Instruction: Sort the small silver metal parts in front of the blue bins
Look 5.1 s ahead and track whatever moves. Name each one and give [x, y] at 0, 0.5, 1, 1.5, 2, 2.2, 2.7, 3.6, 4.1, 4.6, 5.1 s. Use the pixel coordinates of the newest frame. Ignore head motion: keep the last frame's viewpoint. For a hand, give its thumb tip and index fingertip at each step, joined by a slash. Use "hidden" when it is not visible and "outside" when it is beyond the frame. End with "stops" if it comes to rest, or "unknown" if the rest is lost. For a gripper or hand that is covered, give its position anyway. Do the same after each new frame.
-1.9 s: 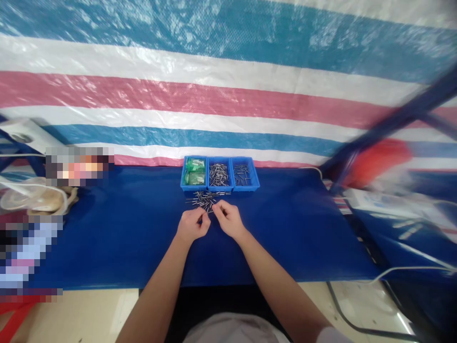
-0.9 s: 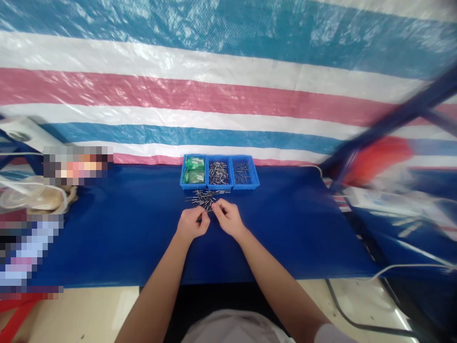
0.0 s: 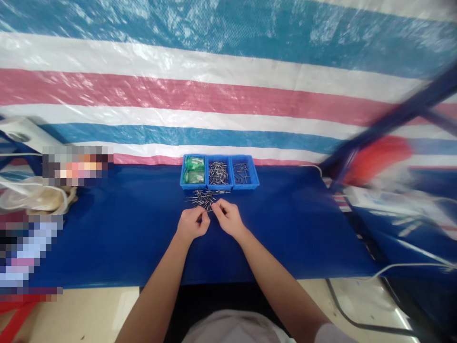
left hand: [205, 213]/[204, 219] [205, 214]/[204, 219] [205, 213]/[204, 219] [205, 211]/[206, 212] [204, 211]/[205, 208] [204, 209]/[204, 207] [202, 207]/[202, 207] [204, 207]/[204, 201] [202, 205]/[203, 202] [203, 204]/[203, 203] [207, 206]/[206, 202]
right hand: [213, 205]/[218, 215] [213, 205]/[218, 215] [212, 205]/[216, 214] [214, 204]/[217, 214] [214, 203]/[216, 212] [215, 203]/[215, 211] [213, 204]/[212, 208] [214, 204]/[211, 208] [213, 203]/[210, 202] [213, 203]/[210, 201] [215, 203]/[212, 206]

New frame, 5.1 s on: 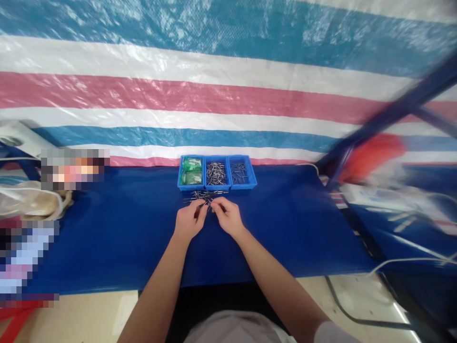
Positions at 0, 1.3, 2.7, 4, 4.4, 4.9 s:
right hand: [213, 203]/[211, 206] [210, 204]/[207, 203] [211, 203]/[206, 198] [209, 203]/[207, 200] [210, 201]/[210, 198] [215, 198]/[215, 199]

